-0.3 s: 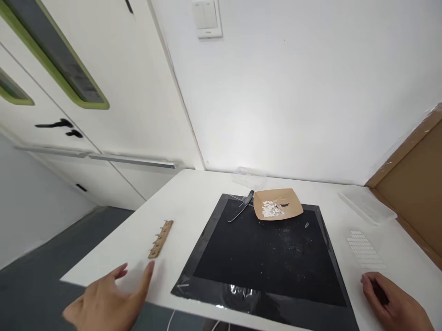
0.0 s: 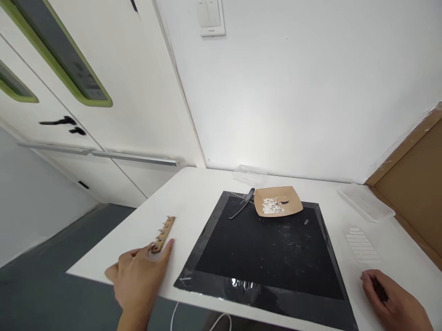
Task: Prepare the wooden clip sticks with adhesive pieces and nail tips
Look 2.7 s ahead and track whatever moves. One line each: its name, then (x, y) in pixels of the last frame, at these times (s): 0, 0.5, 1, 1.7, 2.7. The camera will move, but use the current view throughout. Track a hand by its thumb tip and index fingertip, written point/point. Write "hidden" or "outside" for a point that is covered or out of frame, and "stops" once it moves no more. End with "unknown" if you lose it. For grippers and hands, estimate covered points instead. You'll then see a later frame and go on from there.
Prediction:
wooden strip with metal clips: (163, 234) (183, 219) (302, 225) (296, 238) (295, 237)
left hand: (172, 241)/(154, 247) (183, 230)/(180, 233) (293, 234)/(290, 225) (288, 244)/(285, 236) (285, 237)/(284, 237)
right hand: (361, 280)/(364, 285) (357, 280)/(361, 284) (320, 231)/(316, 229) (297, 244)/(296, 239) (305, 244)/(311, 240)

